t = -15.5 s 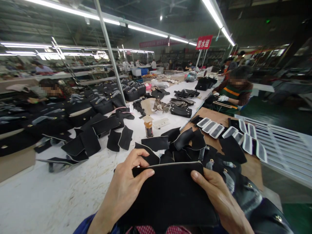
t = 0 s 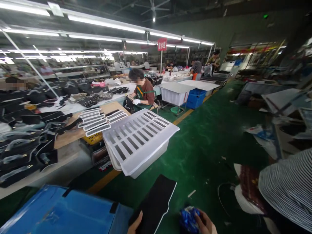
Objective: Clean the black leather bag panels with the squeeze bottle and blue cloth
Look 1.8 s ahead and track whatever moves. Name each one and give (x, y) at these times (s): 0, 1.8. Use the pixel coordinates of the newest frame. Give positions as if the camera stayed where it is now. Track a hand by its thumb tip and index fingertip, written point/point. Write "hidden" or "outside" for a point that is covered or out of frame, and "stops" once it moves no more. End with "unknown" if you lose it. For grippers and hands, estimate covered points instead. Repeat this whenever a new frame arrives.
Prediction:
black leather bag panel: (155, 205) (195, 115)
blue cloth: (190, 220) (206, 113)
left hand: (143, 207)/(140, 204) (193, 115)/(192, 117)
right hand: (195, 206)/(193, 205) (207, 110)/(206, 113)

